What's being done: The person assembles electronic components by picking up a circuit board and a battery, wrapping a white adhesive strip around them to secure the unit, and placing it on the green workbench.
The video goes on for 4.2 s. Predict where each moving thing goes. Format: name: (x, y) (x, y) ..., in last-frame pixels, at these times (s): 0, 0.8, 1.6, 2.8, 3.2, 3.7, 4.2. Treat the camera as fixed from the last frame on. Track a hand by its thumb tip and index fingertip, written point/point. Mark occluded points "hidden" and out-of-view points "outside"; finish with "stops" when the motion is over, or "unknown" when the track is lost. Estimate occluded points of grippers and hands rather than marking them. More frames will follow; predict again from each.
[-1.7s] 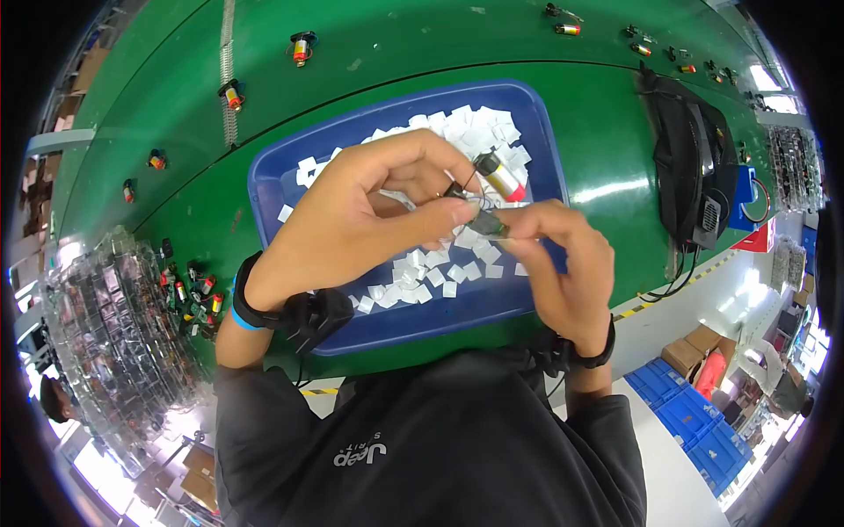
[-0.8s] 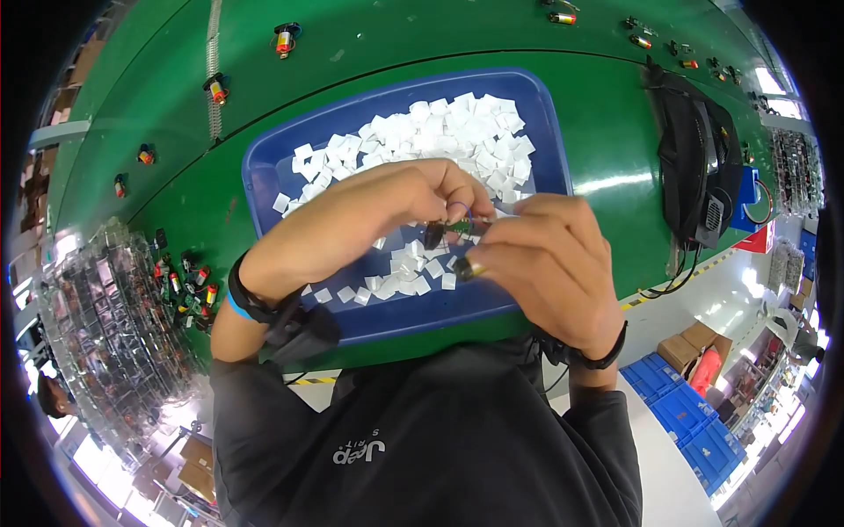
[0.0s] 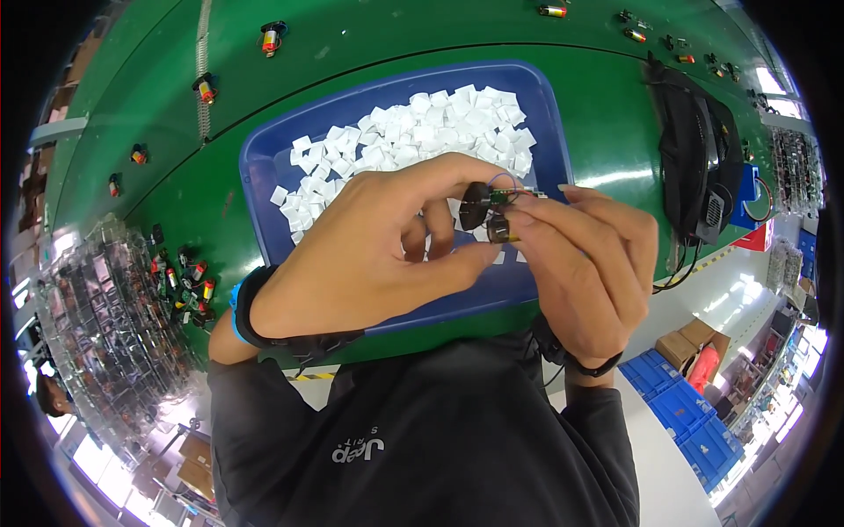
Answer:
circuit board with battery: (493, 211) (537, 186) (502, 177) (343, 18) stops
circuit board with battery: (553, 9) (553, 9) (553, 9) (460, 132) (453, 176) (459, 192) (457, 191)
left hand: (459, 261)/(493, 196) (501, 209)/(522, 161) (470, 190)/(485, 149) (432, 146)/(451, 111) (427, 211)/(436, 209) (439, 240)/(437, 193) (429, 237)/(427, 191)
right hand: (526, 244)/(526, 210) (557, 227)/(585, 205) (494, 205)/(491, 188) (495, 200)/(508, 153) (473, 226)/(487, 203) (485, 224)/(491, 207) (521, 191)/(525, 169)

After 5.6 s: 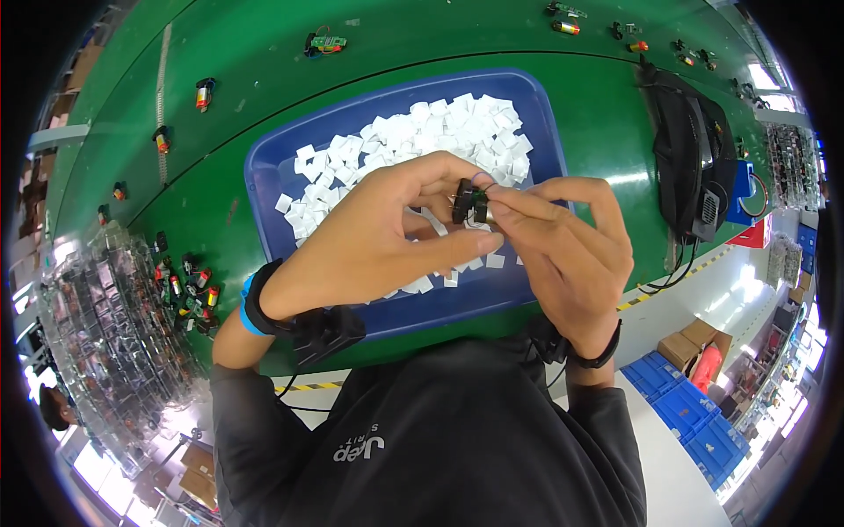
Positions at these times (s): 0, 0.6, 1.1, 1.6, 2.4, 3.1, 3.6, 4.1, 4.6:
circuit board with battery: (473, 204) (499, 182) (505, 196) (504, 180) (492, 19) stops
circuit board with battery: (564, 20) (564, 20) (564, 20) (564, 20) (524, 19) (512, 169) (524, 172) (528, 178) (519, 187)
left hand: (468, 231)/(490, 192) (481, 209)/(486, 147) (476, 217)/(487, 165) (489, 217)/(496, 165) (518, 12)/outside (465, 191)/(498, 154) (471, 209)/(493, 191) (489, 220)/(505, 193) (486, 230)/(491, 203)
right hand: (516, 228)/(510, 211) (500, 222)/(547, 177) (513, 220)/(537, 184) (516, 196)/(525, 156) (568, 233)/(587, 179) (509, 200)/(519, 175) (531, 208)/(536, 187) (527, 224)/(541, 194) (520, 209)/(530, 191)

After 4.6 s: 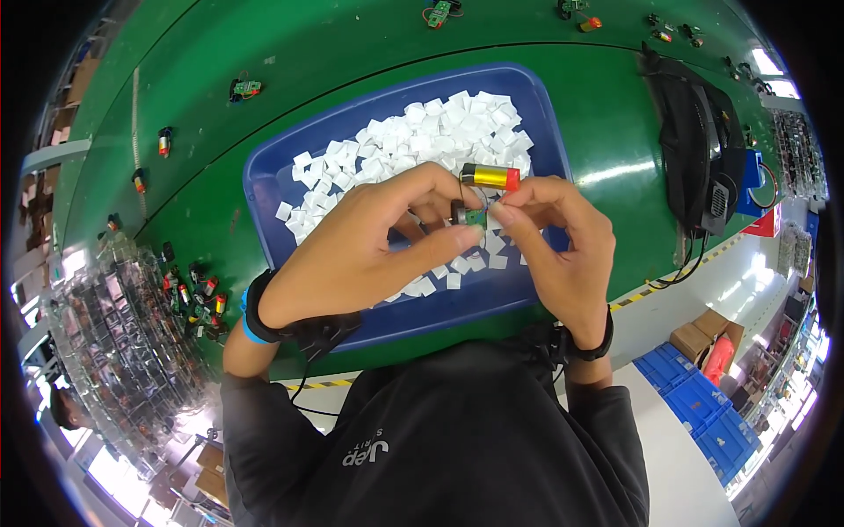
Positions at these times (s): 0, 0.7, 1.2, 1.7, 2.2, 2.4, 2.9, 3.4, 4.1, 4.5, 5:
circuit board with battery: (484, 198) (487, 178) (496, 188) (509, 207) (455, 259) (476, 236) (464, 230) (473, 194) (504, 217) (500, 212) (456, 43)
left hand: (461, 239)/(468, 209) (460, 207)/(463, 184) (462, 221)/(470, 196) (459, 227)/(468, 200) (444, 230)/(463, 230) (458, 206)/(488, 201) (451, 249)/(473, 207) (463, 219)/(468, 153) (466, 245)/(478, 182) (469, 229)/(484, 187) (456, 57)/(440, 42)
right hand: (500, 215)/(510, 194) (537, 208)/(549, 191) (508, 225)/(525, 213) (520, 221)/(536, 182) (483, 268)/(495, 273) (497, 257)/(515, 256) (499, 236)/(512, 240) (503, 246)/(546, 199) (489, 250)/(533, 210) (486, 230)/(507, 174) (512, 228)/(524, 156)

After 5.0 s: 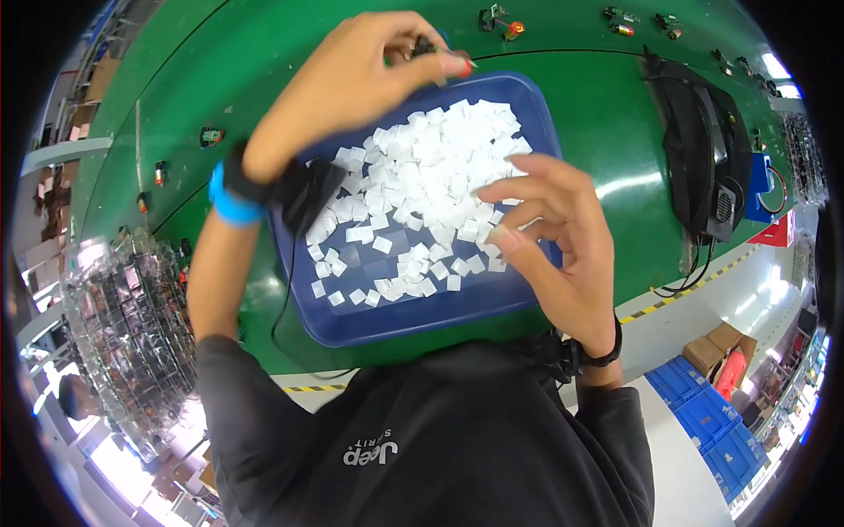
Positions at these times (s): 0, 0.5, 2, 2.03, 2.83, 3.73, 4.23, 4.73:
circuit board with battery: (442, 59) hidden (309, 68) stops
circuit board with battery: (501, 22) (516, 27) (489, 176) (492, 181) (474, 187) (450, 210) (448, 192) (467, 193)
left hand: (453, 71)/(440, 57) (503, 41)/(499, 19) (470, 212)/(475, 181) (463, 214)/(471, 184) (446, 214)/(447, 191) (448, 220)/(476, 190) (466, 227)/(475, 176) (464, 220)/(469, 161)
right hand: (502, 233)/(513, 164) (542, 238)/(543, 220) (514, 232)/(503, 182) (513, 235)/(502, 187) (516, 202)/(526, 164) (488, 243)/(497, 234) (489, 220)/(496, 200) (485, 234)/(504, 207)

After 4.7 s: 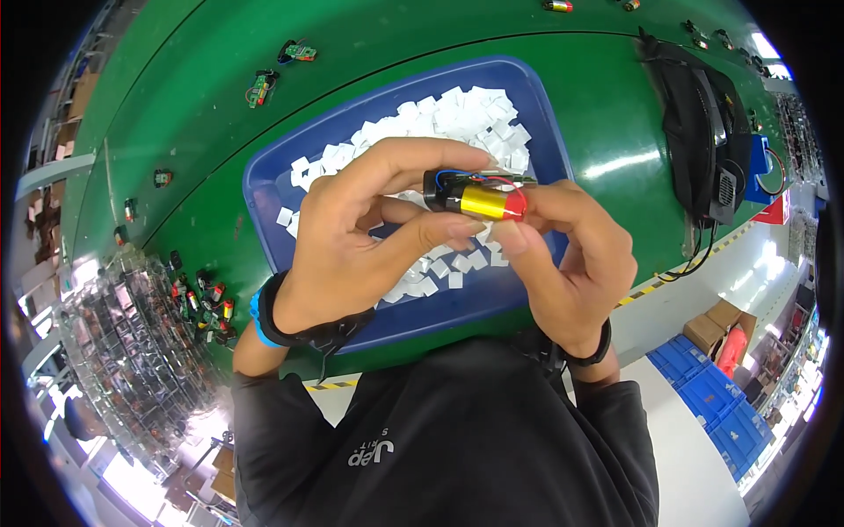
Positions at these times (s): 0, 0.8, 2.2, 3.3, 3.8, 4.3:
circuit board with battery: (477, 195) (476, 198) (255, 89) stops
circuit board with battery: (558, 5) (558, 5) (536, 178) (490, 189) (484, 208) (482, 211)
left hand: (467, 219)/(469, 154) (460, 217)/(473, 170) (468, 189)/(488, 172) (465, 213)/(470, 178) (448, 207)/(463, 208) (459, 220)/(491, 191)
right hand: (490, 233)/(509, 203) (496, 219)/(482, 224) (519, 214)/(510, 192) (510, 205)/(517, 158) (504, 236)/(511, 202) (518, 232)/(519, 214)

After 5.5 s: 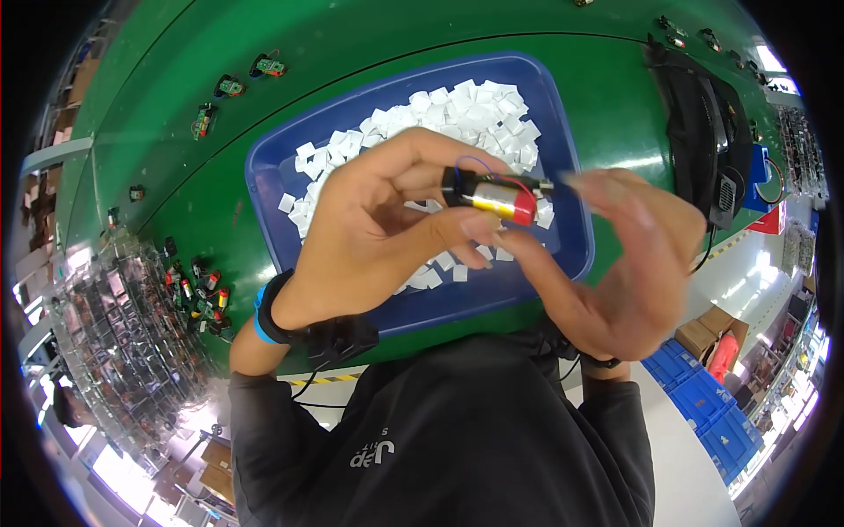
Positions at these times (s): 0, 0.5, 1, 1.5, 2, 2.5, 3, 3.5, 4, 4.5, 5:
circuit board with battery: (494, 192) (491, 202) (467, 131) (228, 81) stops
circuit board with battery: hidden hidden hidden hidden hidden (174, 282) (525, 172) (476, 136) (482, 176) (491, 184) (490, 169)
bunch of circuit boards with batteries: (204, 296) (204, 296) (204, 296) (204, 296) (219, 250) (226, 235) stops
left hand: (484, 222)/(494, 166) (477, 231)/(493, 168) (462, 140)/(464, 103) (181, 264)/(154, 265) (239, 248)/(212, 236) (174, 237)/(178, 226) (496, 148)/(512, 115) (448, 181)/(474, 145) (454, 221)/(480, 172) (462, 232)/(487, 180) (476, 205)/(476, 180)
right hand: (528, 229)/(559, 197) (501, 233)/(525, 211) (509, 206)/(513, 167) (555, 230)/(553, 194) (544, 230)/(541, 201) (514, 253)/(512, 216) (508, 224)/(553, 135) (538, 198)/(561, 136) (515, 228)/(527, 212) (524, 225)/(524, 209) (516, 215)/(526, 204)

